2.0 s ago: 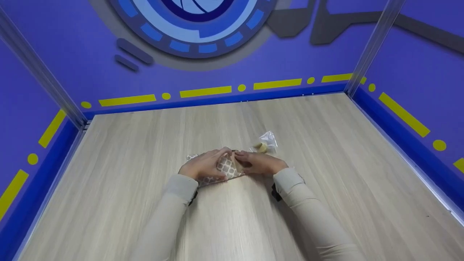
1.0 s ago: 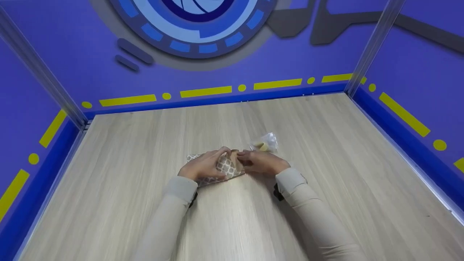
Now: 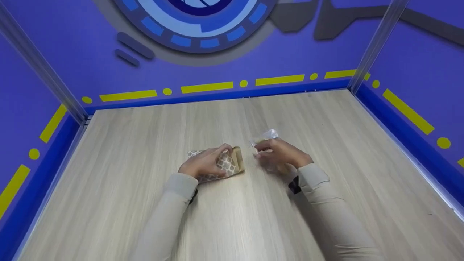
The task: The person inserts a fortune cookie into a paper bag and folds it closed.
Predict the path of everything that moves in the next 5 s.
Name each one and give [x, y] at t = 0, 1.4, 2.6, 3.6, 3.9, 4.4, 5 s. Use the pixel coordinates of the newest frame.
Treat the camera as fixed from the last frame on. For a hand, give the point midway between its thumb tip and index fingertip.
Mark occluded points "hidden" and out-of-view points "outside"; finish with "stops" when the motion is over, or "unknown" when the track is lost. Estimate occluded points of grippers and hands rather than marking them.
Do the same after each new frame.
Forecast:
wrapped fortune cookie: hidden [282, 168] [282, 163] [266, 154] [261, 153] [255, 154] [249, 157]
right hand: [259, 156] [290, 161] [287, 157] [273, 148] [269, 146] [264, 147] [256, 150]

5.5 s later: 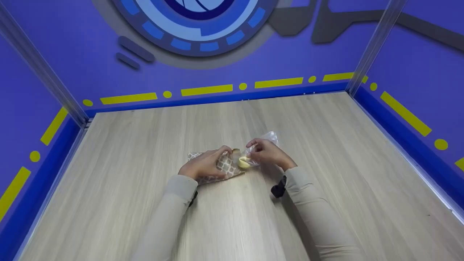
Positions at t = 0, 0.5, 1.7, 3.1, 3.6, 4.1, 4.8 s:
wrapped fortune cookie: [244, 162] [239, 164] [235, 160] [236, 159] hidden hidden hidden
right hand: [251, 154] [247, 156] [241, 157] [239, 159] stops

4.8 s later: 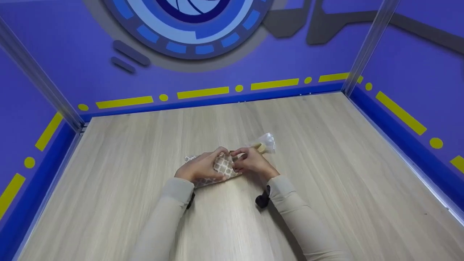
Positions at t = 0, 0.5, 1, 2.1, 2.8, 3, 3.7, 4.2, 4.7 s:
right hand: [235, 164] [237, 158] [240, 148] [235, 150] [237, 154] [239, 154] [249, 152] [257, 146] [267, 140]

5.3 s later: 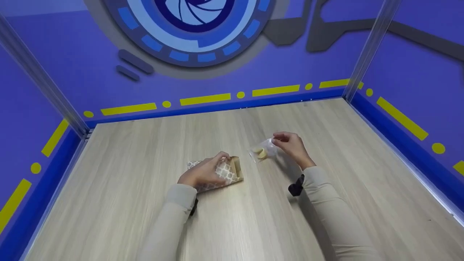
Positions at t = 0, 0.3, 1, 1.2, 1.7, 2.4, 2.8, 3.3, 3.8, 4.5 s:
wrapped fortune cookie: [262, 154] [260, 154] [260, 154] [259, 156] [257, 157] [255, 156] [251, 156] [247, 159] [245, 162] [239, 166]
right hand: [276, 141] [276, 140] [273, 147] [272, 149] [273, 151] [271, 151] [267, 150] [262, 153] [258, 155] [254, 157]

